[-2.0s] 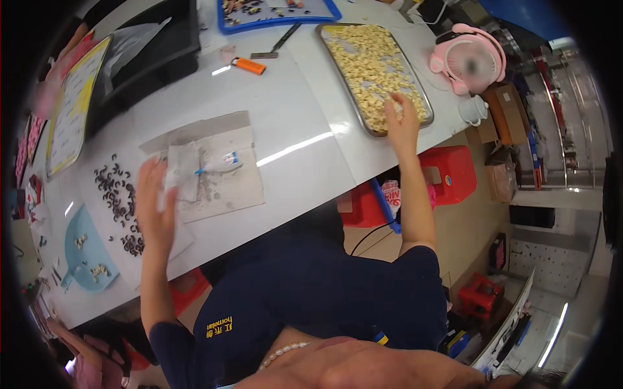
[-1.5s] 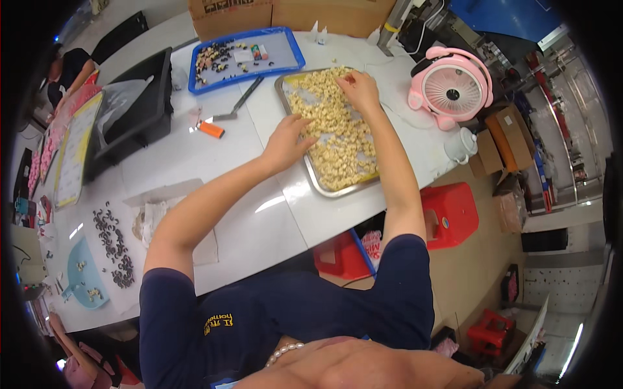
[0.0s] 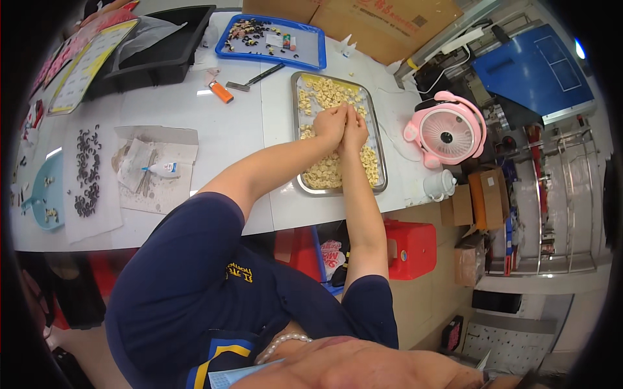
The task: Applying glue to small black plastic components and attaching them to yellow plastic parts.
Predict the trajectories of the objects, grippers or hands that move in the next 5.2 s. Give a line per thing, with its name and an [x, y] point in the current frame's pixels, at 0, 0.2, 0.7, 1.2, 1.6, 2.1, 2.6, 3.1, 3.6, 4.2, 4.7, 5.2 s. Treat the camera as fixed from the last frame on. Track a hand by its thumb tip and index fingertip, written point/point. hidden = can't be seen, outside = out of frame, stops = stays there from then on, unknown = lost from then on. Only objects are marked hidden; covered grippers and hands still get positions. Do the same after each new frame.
white glue bottle with blue nozzle: [165, 169] [165, 169] [165, 169] [165, 169] [165, 169] [165, 169] [176, 165] [196, 194] [185, 223] [180, 227] [186, 230] [183, 232]
handful of yellow plastic parts: [343, 124] [334, 123] [258, 146] [248, 152] [251, 151] [243, 153] stops
small black curved plastic component: hidden hidden hidden hidden hidden [68, 192] [76, 185] [158, 212] [162, 225] stops
left hand: [344, 104]/[345, 113] [334, 105]/[332, 110] [249, 122]/[251, 123] [206, 173]/[205, 152] [151, 238]/[145, 221] [67, 205]/[65, 200] [78, 190]/[78, 185] [155, 220]/[162, 210] [161, 233]/[166, 220] unknown
right hand: [350, 107]/[347, 111] [341, 106]/[335, 108] [259, 131]/[262, 129] [218, 152]/[241, 120] [222, 164]/[243, 129] [215, 172]/[215, 157] [181, 168]/[185, 152] [194, 203]/[201, 193] [184, 228]/[195, 219] [179, 233]/[186, 224] [184, 235]/[191, 227] [182, 237]/[189, 230]

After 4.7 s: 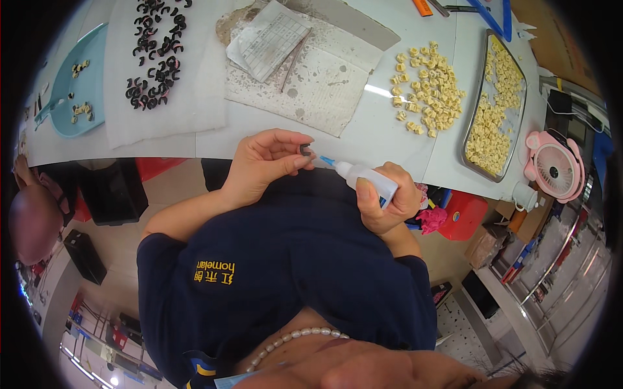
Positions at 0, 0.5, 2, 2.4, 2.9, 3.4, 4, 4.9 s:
white glue bottle with blue nozzle: [368, 181] [361, 181] [305, 86] stops
small black curved plastic component: [306, 150] [303, 150] [302, 142] [302, 147] [302, 148] [310, 157] [332, 183] [317, 154]
small yellow plastic part: hidden hidden [361, 137] [320, 151] [313, 155] [314, 158] [331, 185] [318, 157]
left hand: [302, 160]/[308, 140] [299, 160]/[305, 140] [296, 150]/[307, 134] [294, 154]/[305, 140] [293, 154]/[304, 139] [301, 157]/[314, 149] [320, 186]/[327, 172] [306, 147]/[323, 151]
right hand: [352, 179]/[369, 174] [346, 178]/[364, 175] [359, 140]/[364, 126] [320, 158]/[321, 140] [319, 157]/[316, 136] [316, 165]/[315, 146] [328, 190]/[337, 176] [318, 161]/[331, 144]

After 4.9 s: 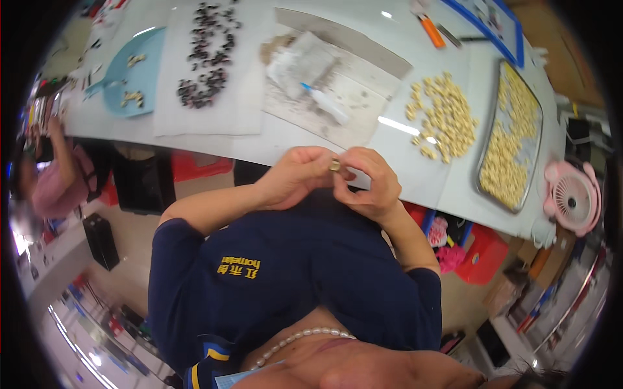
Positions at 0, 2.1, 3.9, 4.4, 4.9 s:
white glue bottle with blue nozzle: [329, 105] [363, 184] [337, 102] stops
small black curved plastic component: hidden [318, 163] [311, 152] [335, 162] [333, 172]
small yellow plastic part: hidden hidden [411, 114] [344, 170] [337, 173]
left hand: [325, 157]/[341, 163] [313, 171]/[320, 155] [305, 161]/[312, 144] [326, 169]/[337, 156] [327, 172]/[339, 167]
right hand: [336, 173]/[346, 153] [351, 185]/[367, 185] [411, 118]/[418, 112] [343, 173]/[347, 152] [333, 180]/[340, 157]

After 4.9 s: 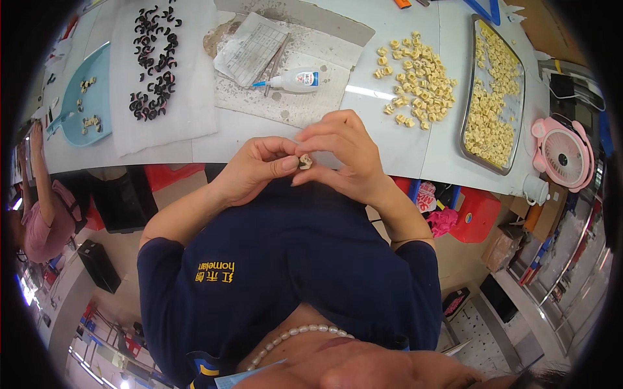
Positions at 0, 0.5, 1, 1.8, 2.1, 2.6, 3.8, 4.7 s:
white glue bottle with blue nozzle: [295, 80] [295, 80] [295, 80] [295, 80] [295, 80] [295, 83] [352, 159] [343, 174]
small black curved plastic component: [301, 160] [311, 176] [327, 156] [279, 140] hidden hidden hidden hidden
small yellow plastic part: [306, 161] [313, 179] [328, 162] [279, 145] hidden hidden hidden hidden
left hand: [294, 161]/[307, 153] [297, 182]/[305, 166] [319, 154]/[334, 152] [265, 136]/[286, 145] [122, 101]/[118, 92] [137, 82]/[141, 72] [276, 150]/[287, 136] [281, 162]/[294, 143]
right hand: [302, 169]/[304, 144] [311, 193]/[319, 171] [318, 176]/[339, 148] [284, 150]/[301, 118] [267, 132]/[274, 82] [314, 95]/[313, 72] [345, 164]/[359, 156] [333, 174]/[346, 168]

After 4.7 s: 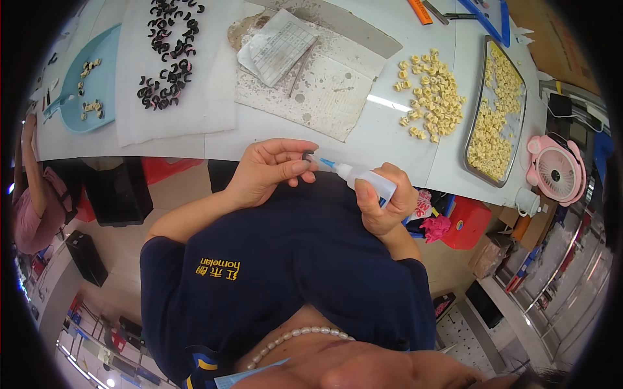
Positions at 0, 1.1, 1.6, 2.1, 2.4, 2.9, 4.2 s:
white glue bottle with blue nozzle: [368, 181] [331, 85] [324, 83] stops
small black curved plastic component: [308, 156] [295, 151] [305, 147] [318, 152] [318, 159] [312, 156] [343, 158]
small yellow plastic part: hidden hidden [411, 122] [359, 159] [329, 163] [318, 156] [342, 162]
left hand: [300, 164]/[312, 146] [290, 162]/[299, 140] [298, 157]/[309, 135] [312, 162]/[322, 141] [308, 162]/[321, 146] [303, 152]/[319, 148] [334, 152]/[349, 159]
right hand: [353, 179]/[367, 174] [333, 93]/[345, 87] [418, 129]/[420, 118] [358, 160]/[363, 144] [328, 168]/[334, 147] [317, 164]/[321, 140] [346, 167]/[365, 149]

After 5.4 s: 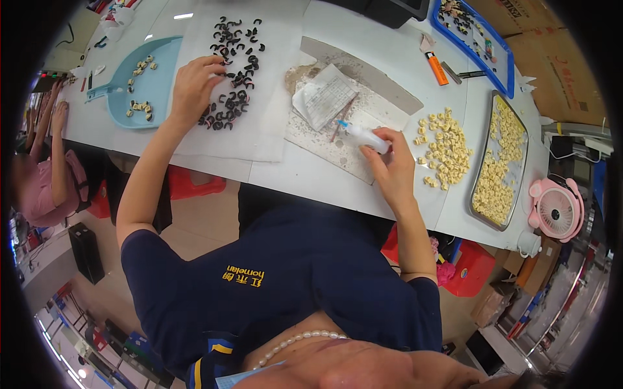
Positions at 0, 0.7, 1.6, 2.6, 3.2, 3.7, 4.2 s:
white glue bottle with blue nozzle: [368, 138] [393, 211] [389, 218] [378, 154] [358, 137] stops
small black curved plastic component: [225, 74] [336, 190] [337, 198] [330, 194] [342, 194] [349, 201] [344, 197]
small yellow plastic part: hidden hidden hidden hidden [427, 178] [370, 209] [357, 201]
left hand: [219, 77]/[221, 69] [331, 199]/[338, 184] [331, 204]/[342, 191] [324, 203]/[334, 186] [335, 202]/[347, 186] [343, 210]/[354, 193] [336, 203]/[348, 191]
right hand: [366, 151]/[378, 139] [383, 216]/[393, 205] [376, 219]/[389, 213] [374, 158]/[383, 152] [434, 179]/[439, 168] [367, 211]/[372, 200] [353, 202]/[361, 193]

